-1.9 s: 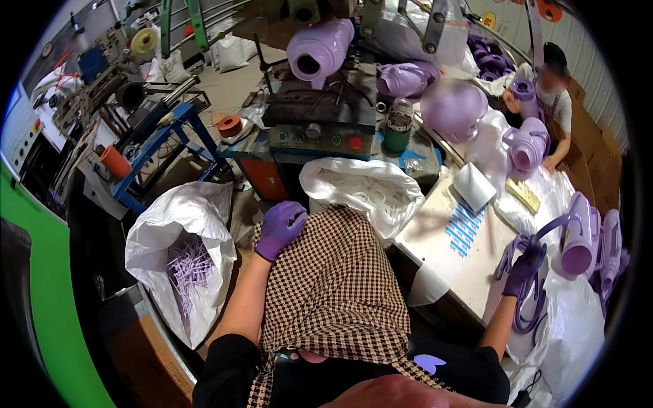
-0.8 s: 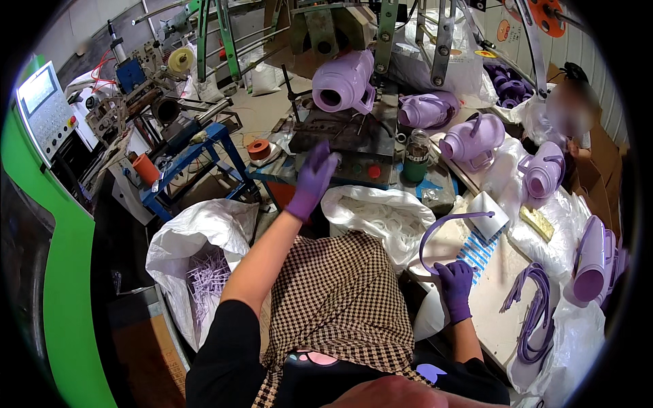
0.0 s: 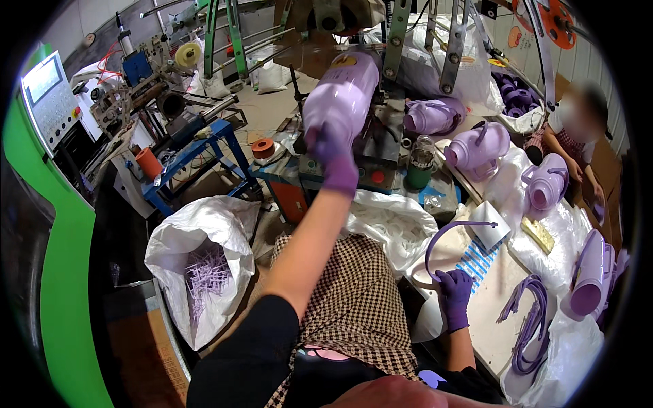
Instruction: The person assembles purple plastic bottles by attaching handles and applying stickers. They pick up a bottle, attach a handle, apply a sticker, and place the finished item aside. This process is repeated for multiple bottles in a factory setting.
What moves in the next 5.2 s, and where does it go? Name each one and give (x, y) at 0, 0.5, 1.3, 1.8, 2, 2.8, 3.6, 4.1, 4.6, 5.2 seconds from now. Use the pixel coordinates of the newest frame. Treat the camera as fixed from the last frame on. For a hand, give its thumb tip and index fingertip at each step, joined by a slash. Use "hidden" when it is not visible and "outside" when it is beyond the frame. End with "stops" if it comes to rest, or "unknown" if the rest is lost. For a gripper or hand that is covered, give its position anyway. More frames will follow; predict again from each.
purple bottle with yellow duck print: (342, 100) (287, 239) (339, 282) (332, 276) (331, 277) (335, 278) (326, 286) (346, 281) (578, 197) (570, 213)
curved purple handle: (443, 228) (466, 226) (447, 154) (331, 136) (317, 148) (337, 143) (398, 225) (372, 155) (586, 195) hidden
left hand: (321, 123)/(320, 121) (206, 182)/(219, 164) (326, 204)/(336, 206) (315, 196)/(332, 198) (323, 211)/(332, 202) (312, 218)/(318, 184) (317, 247)/(315, 250) (309, 212)/(325, 212) (259, 252)/(267, 258) (288, 262)/(288, 260)
right hand: (441, 285)/(439, 274) (453, 272)/(455, 258) (457, 234)/(454, 213) (374, 166)/(353, 171) (359, 197)/(355, 200) (377, 179)/(348, 182) (382, 176)/(343, 189) (385, 200)/(372, 195) (557, 251)/(575, 253) (499, 227)/(499, 215)

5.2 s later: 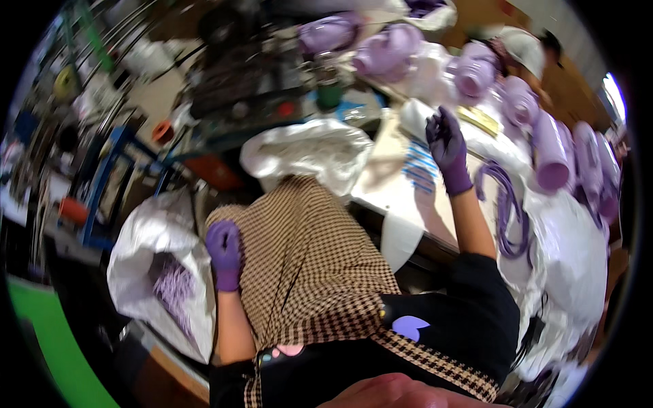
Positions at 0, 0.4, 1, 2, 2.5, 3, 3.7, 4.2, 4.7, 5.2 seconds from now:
purple bottle with bear print: hidden hidden hidden (176, 382) (176, 382) (176, 382) (197, 387) (172, 385) (181, 290) (195, 260)
left hand: (235, 231)/(233, 229) (244, 238)/(234, 231) (278, 288)/(269, 289) (278, 277)/(273, 277) (282, 279)/(278, 277) (223, 267)/(218, 261) outside (178, 397)/(177, 402) (219, 281)/(174, 281) (252, 264)/(228, 252)
right hand: (443, 123)/(439, 111) (279, 227)/(268, 206) (292, 291)/(296, 285) (290, 288)/(294, 279) (294, 287)/(297, 280) (273, 277)/(259, 269) (273, 258)/(263, 253) (272, 255)/(264, 252) (258, 283)/(241, 275) (261, 287)/(248, 276)

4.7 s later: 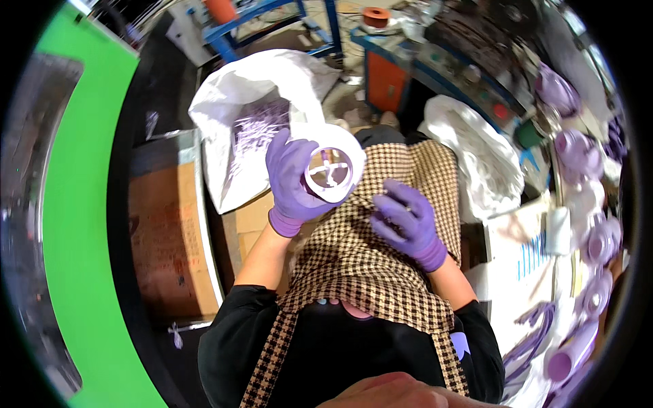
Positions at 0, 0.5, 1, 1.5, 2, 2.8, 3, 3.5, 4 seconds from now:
purple bottle with bear print: (329, 163) (370, 152) (267, 126) (319, 167) (320, 168) (323, 160) (334, 152) (405, 163) (409, 167)
small white plastic ring: hidden hidden hidden hidden (401, 180) (361, 202) hidden hidden hidden
left hand: (345, 180)/(312, 142) (389, 198)/(388, 171) (288, 140)/(257, 110) (336, 193)/(330, 184) (345, 193)/(338, 183) (369, 201)/(368, 157) (380, 193)/(382, 161) (355, 246)/(366, 251) (362, 247)/(372, 255)
right hand: (376, 217)/(377, 199) (361, 216)/(365, 199) (490, 167)/(488, 164) (489, 161)/(493, 161) (396, 204)/(390, 181) (371, 207)/(360, 196) (377, 211)/(364, 203) (516, 264)/(528, 260) (511, 264)/(519, 263)

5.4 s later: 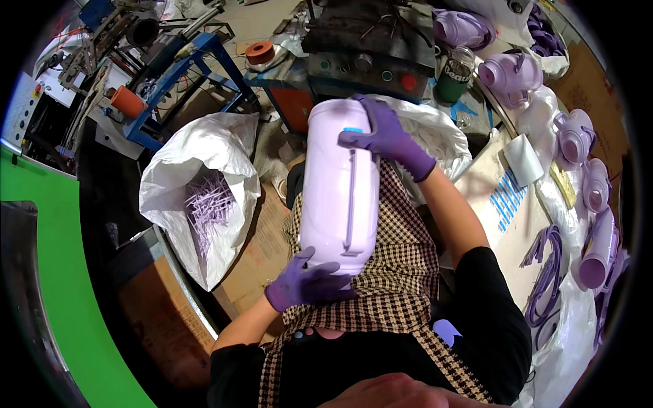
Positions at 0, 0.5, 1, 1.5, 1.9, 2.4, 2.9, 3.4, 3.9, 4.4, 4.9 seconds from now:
purple bottle with bear print: (341, 187) (276, 107) outside outside outside outside outside outside outside (370, 5) (282, 130)
left hand: (330, 284)/(347, 288) (224, 177)/(198, 165) outside (373, 4)/outside (368, 137)/(364, 112) (367, 144)/(364, 139) (374, 151)/(369, 147) (372, 152)/(367, 149) (382, 38)/(367, 26) (358, 45)/(345, 37) (166, 60)/(189, 47)
right hand: (345, 124)/(360, 98) (370, 190)/(370, 193) (365, 186)/(362, 180) (408, 178)/(381, 173) (435, 177)/(391, 161) (426, 159)/(407, 158) (416, 168)/(406, 163) (416, 169)/(410, 174) (380, 170)/(385, 175) (392, 173)/(391, 171) (545, 226)/(549, 233)

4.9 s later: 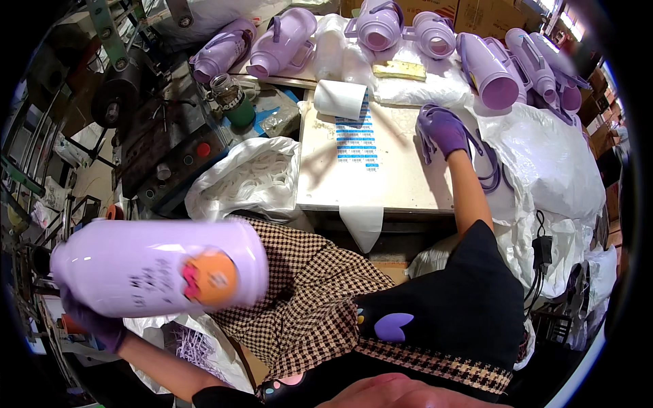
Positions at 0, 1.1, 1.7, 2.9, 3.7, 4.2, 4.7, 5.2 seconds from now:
purple bottle with bear print: (161, 267) (234, 287) (219, 301) (219, 305) (328, 65) (329, 12) (248, 54) (248, 54)
curved purple handle: hidden (461, 52) (95, 186) (203, 170) (376, 42) outside hidden hidden
left hand: (66, 290)/(69, 268) (149, 244)/(160, 227) (144, 248)/(158, 235) (176, 278)/(166, 259) (211, 289)/(213, 277) (272, 269)/(269, 265) (284, 258)/(279, 256) (278, 262)/(275, 263)
right hand: (420, 118)/(431, 118) (438, 106)/(436, 92) (161, 199)/(153, 198) (195, 160)/(172, 197) (422, 102)/(397, 93) (334, 27)/(327, 28) (248, 189)/(245, 200) (246, 204)/(244, 217)

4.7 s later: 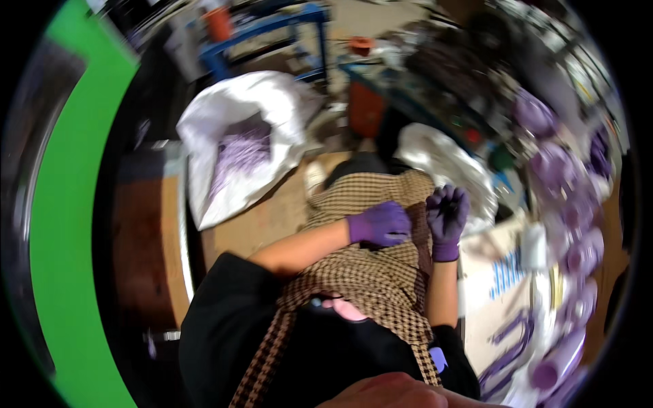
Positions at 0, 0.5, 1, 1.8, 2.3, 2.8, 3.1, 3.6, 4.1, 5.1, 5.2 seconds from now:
plain purple bottle: hidden hidden hidden hidden hidden (154, 260) (163, 263) (163, 257) (146, 238) (302, 184) (304, 176)
left hand: (404, 240)/(403, 235) (399, 236)/(395, 233) (401, 238)/(397, 236) (401, 238)/(398, 235) (201, 196)/(203, 193) (172, 262)/(168, 274) (173, 275)/(174, 280) (176, 283)/(171, 289) (144, 247)/(128, 234) (324, 228)/(327, 189) (333, 223)/(340, 192)
right hand: (466, 195)/(458, 196) (443, 192)/(434, 194) (443, 191)/(431, 186) (442, 191)/(430, 186) (440, 192)/(429, 187) (440, 190)/(428, 186) (439, 190)/(425, 184) (422, 186)/(408, 184) (414, 188)/(403, 189) (324, 241)/(319, 221) (324, 235)/(322, 216)

